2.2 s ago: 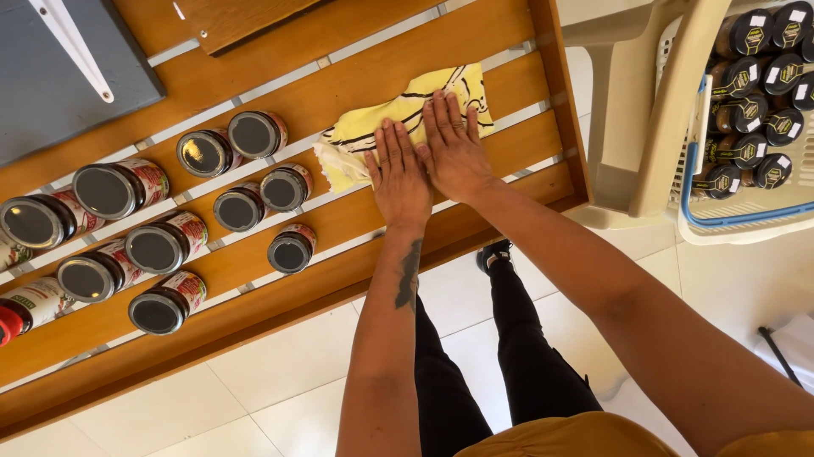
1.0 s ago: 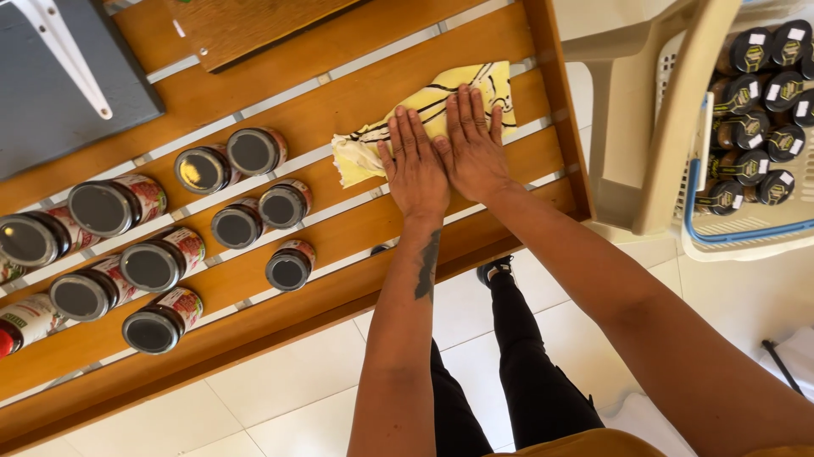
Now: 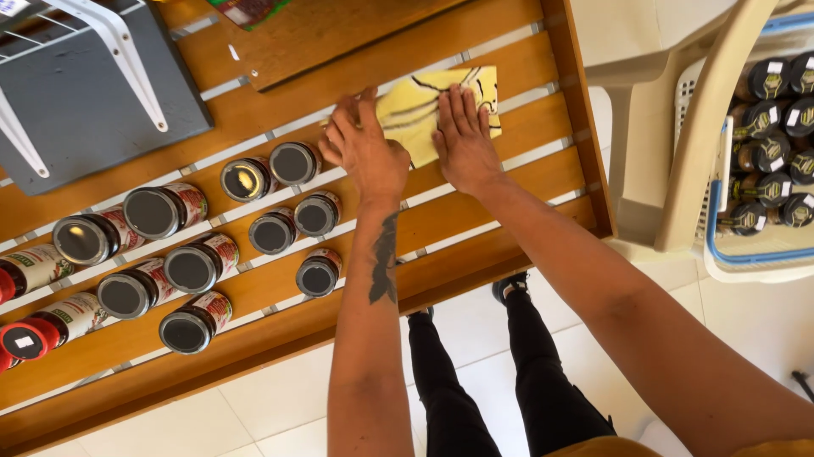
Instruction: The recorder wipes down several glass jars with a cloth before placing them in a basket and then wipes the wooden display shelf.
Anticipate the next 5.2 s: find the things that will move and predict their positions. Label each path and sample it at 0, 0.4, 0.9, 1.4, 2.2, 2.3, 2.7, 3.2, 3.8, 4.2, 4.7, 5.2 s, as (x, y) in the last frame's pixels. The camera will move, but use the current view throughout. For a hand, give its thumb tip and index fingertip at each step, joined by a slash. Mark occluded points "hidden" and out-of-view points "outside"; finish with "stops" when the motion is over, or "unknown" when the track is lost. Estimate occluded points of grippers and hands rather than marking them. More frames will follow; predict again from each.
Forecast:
yellow cloth with dark stripes: (426, 112) (382, 112) (440, 92) (399, 115) (380, 73) (398, 66) (432, 89) (379, 116) (375, 158) (443, 148) (401, 174) (401, 201)
left hand: (390, 143)/(372, 91) (401, 129)/(370, 104) (456, 106)/(429, 74) (406, 135)/(374, 109) (392, 81)/(358, 55) (411, 77)/(381, 49) (450, 107)/(423, 73) (393, 140)/(360, 117) (389, 183)/(357, 163) (464, 170)/(440, 139) (413, 195)/(381, 173) (408, 240)/(381, 214)
right hand: (437, 134)/(443, 96) (409, 138)/(403, 100) (464, 113)/(469, 73) (408, 138)/(415, 96) (406, 88)/(404, 44) (426, 83)/(428, 40) (458, 108)/(470, 65) (398, 145)/(401, 100) (391, 188)/(393, 148) (471, 174)/(473, 137) (411, 199)/(414, 161) (409, 240)/(408, 203)

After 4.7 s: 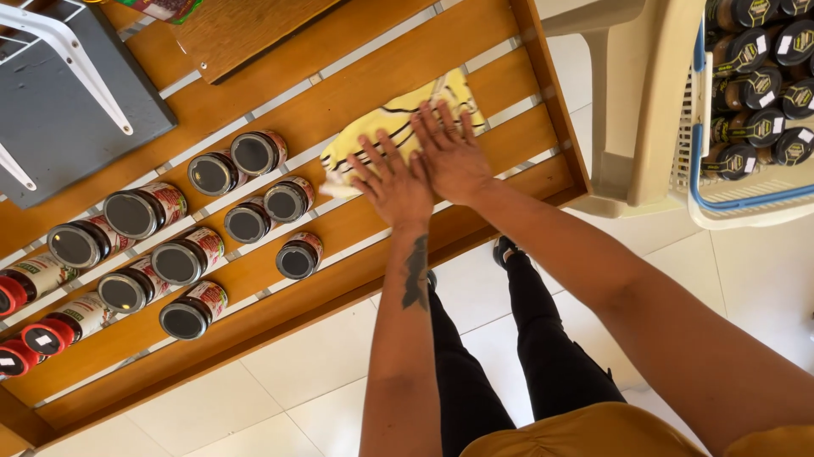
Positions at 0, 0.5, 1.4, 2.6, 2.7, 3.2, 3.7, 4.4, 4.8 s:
yellow cloth with dark stripes: (402, 132) (404, 161) (441, 167) (480, 166) (479, 166) (464, 152) (441, 170) (419, 122) (434, 105)
left hand: (415, 153)/(381, 133) (413, 201)/(385, 175) (459, 198)/(434, 169) (503, 190)/(503, 157) (502, 190)/(501, 156) (471, 165)/(456, 134) (457, 213)/(438, 163) (426, 153)/(403, 133) (438, 122)/(411, 93)
right hand: (414, 158)/(414, 117) (414, 200)/(411, 163) (464, 194)/(458, 156) (511, 184)/(533, 151) (508, 183)/(531, 150) (474, 154)/(495, 113) (460, 196)/(458, 149) (448, 130)/(437, 110) (460, 118)/(462, 76)

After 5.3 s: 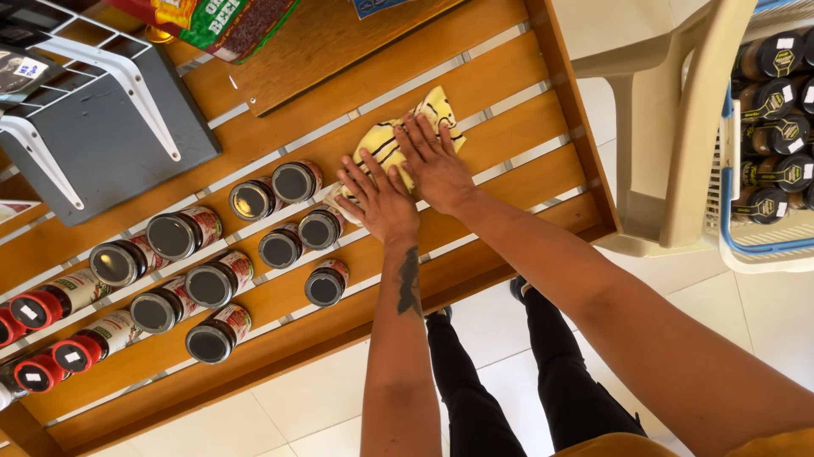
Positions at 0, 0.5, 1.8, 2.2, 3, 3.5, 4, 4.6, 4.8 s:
yellow cloth with dark stripes: (394, 155) (412, 125) (428, 118) (435, 130) (420, 167) (460, 170) (403, 232) (441, 209) (473, 195)
left hand: (392, 167)/(363, 151) (427, 149)/(410, 124) (452, 141)/(424, 108) (444, 161)/(431, 132) (435, 192)/(418, 163) (478, 200)/(469, 169) (416, 262)/(397, 239) (463, 230)/(446, 206) (498, 221)/(487, 191)
right hand: (405, 165)/(396, 129) (447, 131)/(437, 91) (459, 132)/(466, 89) (466, 147)/(458, 121) (449, 181)/(441, 154) (497, 189)/(491, 163) (422, 250)/(410, 229) (475, 224)/(465, 199) (510, 209)/(507, 181)

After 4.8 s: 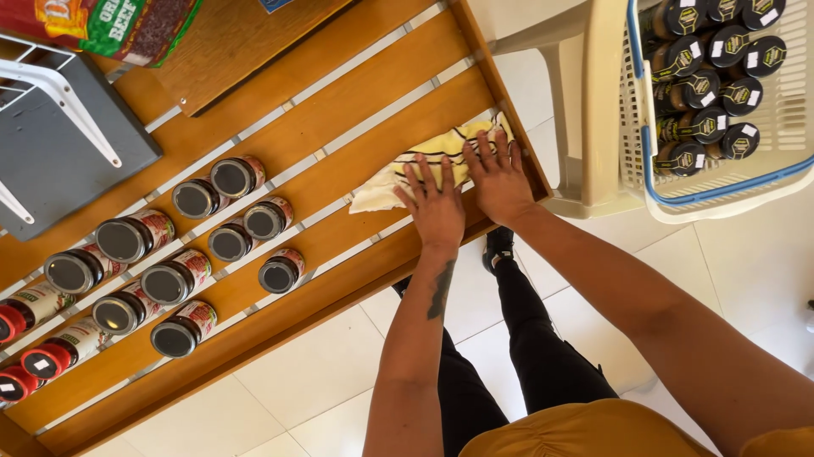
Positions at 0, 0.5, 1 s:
yellow cloth with dark stripes: (432, 164) (432, 196) (389, 235)
left hand: (461, 188)/(447, 159) (440, 233)/(444, 210) (394, 265)/(395, 247)
right hand: (471, 175)/(465, 146) (459, 215)/(455, 208) (411, 244)/(409, 244)

